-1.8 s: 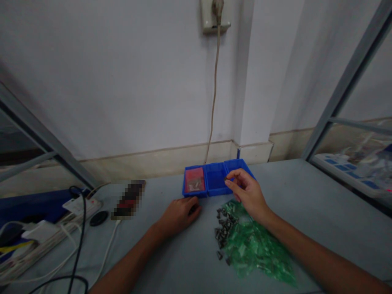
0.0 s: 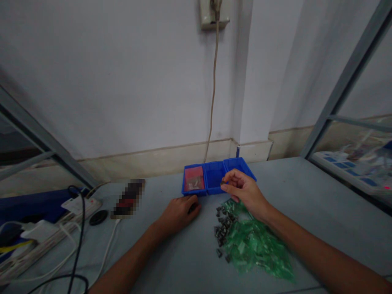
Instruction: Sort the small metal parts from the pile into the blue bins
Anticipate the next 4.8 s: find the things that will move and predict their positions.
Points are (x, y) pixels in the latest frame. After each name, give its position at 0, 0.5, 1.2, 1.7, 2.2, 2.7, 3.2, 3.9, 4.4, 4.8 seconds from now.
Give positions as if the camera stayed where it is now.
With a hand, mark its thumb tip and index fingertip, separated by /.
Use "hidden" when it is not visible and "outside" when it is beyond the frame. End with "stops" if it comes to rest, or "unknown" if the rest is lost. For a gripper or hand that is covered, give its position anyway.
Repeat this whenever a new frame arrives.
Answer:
small dark metal part: (223, 182) (228, 179) (229, 176) (222, 183) (225, 181) (232, 179) (229, 179) (224, 184) (233, 181) (230, 179)
right hand: (222, 186)/(225, 182) (230, 175)/(228, 182) (231, 174)/(229, 178) (224, 187)/(225, 182) (227, 180)/(225, 183) (230, 174)/(234, 188) (230, 176)/(229, 182) (226, 183)/(224, 185) (231, 176)/(233, 189) (232, 175)/(230, 181)

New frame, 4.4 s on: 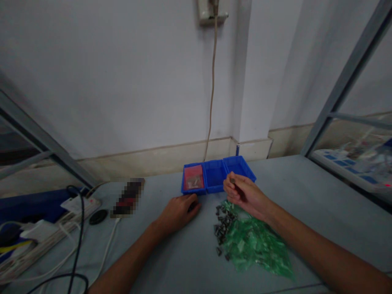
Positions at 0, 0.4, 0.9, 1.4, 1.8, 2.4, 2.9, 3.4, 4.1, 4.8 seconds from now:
small dark metal part: (232, 180) (229, 177) (221, 184) (219, 185) (223, 179) (226, 175) (222, 183) (221, 183) stops
right hand: (230, 175)/(233, 188) (231, 174)/(229, 179) (220, 188)/(221, 178) (219, 188)/(219, 185) (226, 177)/(223, 182) (227, 175)/(226, 177) (223, 185)/(223, 181) (221, 185)/(222, 182) (222, 189)/(221, 181) (222, 192)/(221, 184)

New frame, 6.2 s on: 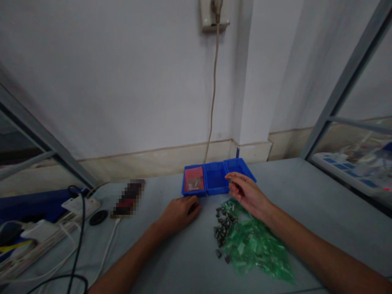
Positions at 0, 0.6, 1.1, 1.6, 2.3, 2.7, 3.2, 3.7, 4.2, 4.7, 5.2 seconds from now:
small dark metal part: (229, 180) (224, 182) (224, 181) (228, 178) (222, 185) (221, 184) (224, 179) (226, 178) (222, 184) (225, 179) (225, 178)
right hand: (229, 177)/(227, 177) (223, 185)/(224, 178) (222, 185)/(224, 179) (228, 177)/(225, 178) (223, 189)/(221, 182) (221, 188)/(221, 181) (227, 180)/(220, 179) (229, 177)/(223, 178) (223, 188)/(221, 182) (227, 179)/(223, 178) (227, 179)/(223, 178)

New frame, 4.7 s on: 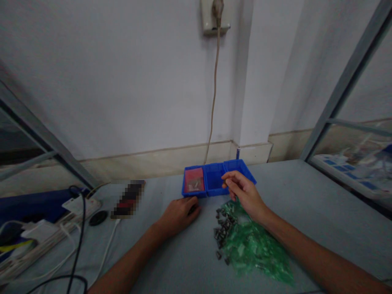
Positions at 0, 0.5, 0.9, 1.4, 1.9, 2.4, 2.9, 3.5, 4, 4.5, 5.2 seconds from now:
small dark metal part: (225, 180) (225, 180) (225, 185) (219, 191) (224, 180) hidden hidden hidden hidden (208, 214) (210, 213)
right hand: (227, 180)/(223, 179) (228, 180)/(223, 179) (222, 188)/(225, 185) (219, 195)/(216, 189) (226, 180)/(221, 181) (231, 181)/(228, 181) (228, 184)/(224, 184) (221, 191)/(219, 193) (214, 209)/(215, 211) (213, 225)/(214, 225) (213, 221)/(208, 215)

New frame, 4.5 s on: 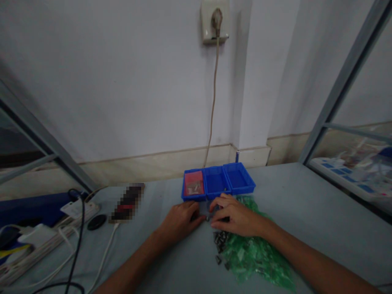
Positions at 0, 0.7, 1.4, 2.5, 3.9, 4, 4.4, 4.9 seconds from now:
right hand: (213, 229)/(214, 229) (213, 224)/(208, 219) (214, 219)/(208, 213) (217, 210)/(213, 208) (220, 189)/(222, 193) (220, 189)/(221, 193) (221, 188)/(222, 192) (223, 184)/(224, 189)

